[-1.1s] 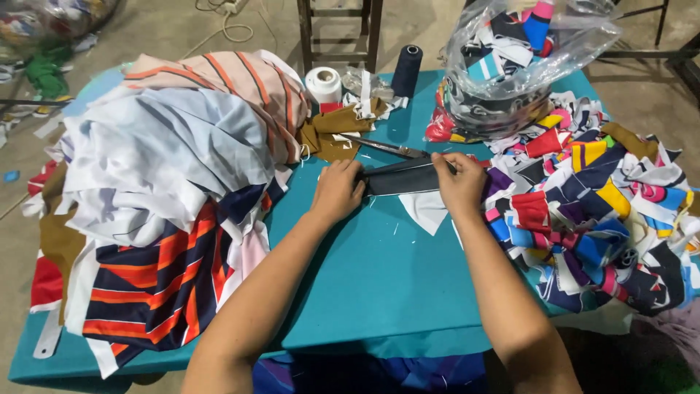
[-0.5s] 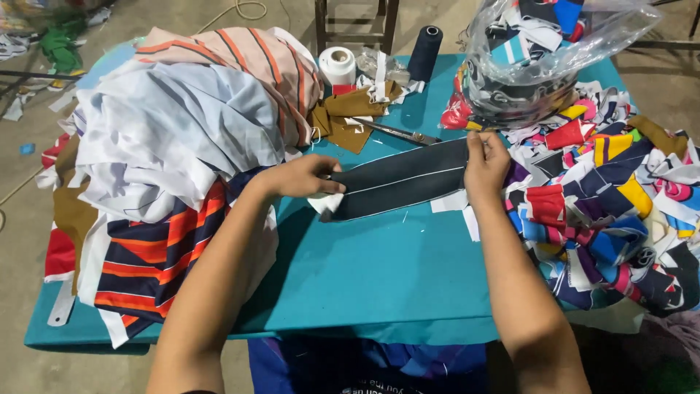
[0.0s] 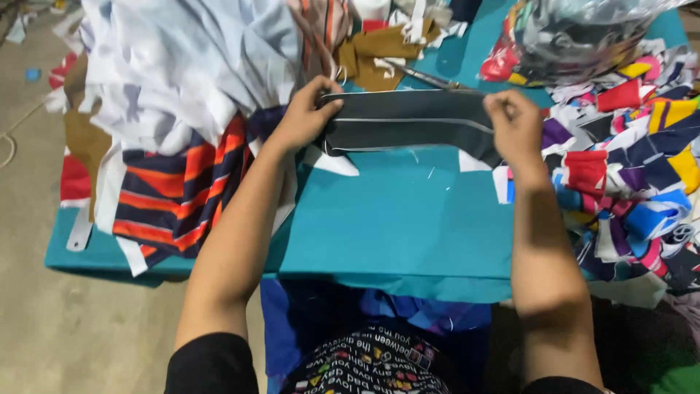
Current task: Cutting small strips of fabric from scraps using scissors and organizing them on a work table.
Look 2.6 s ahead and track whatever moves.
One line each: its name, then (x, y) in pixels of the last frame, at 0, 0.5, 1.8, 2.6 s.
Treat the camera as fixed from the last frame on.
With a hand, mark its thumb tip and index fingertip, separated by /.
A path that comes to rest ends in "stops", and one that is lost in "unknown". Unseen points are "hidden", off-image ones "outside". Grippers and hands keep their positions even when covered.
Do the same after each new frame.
black fabric strip with white lines: (409, 119) (414, 116) (381, 150) (380, 142)
left hand: (341, 109)/(342, 96) (340, 88)/(335, 96) (357, 113)/(361, 105) (368, 128)/(369, 96)
right hand: (489, 99)/(486, 103) (494, 94)/(489, 102) (405, 175)/(386, 152) (385, 162)/(382, 163)

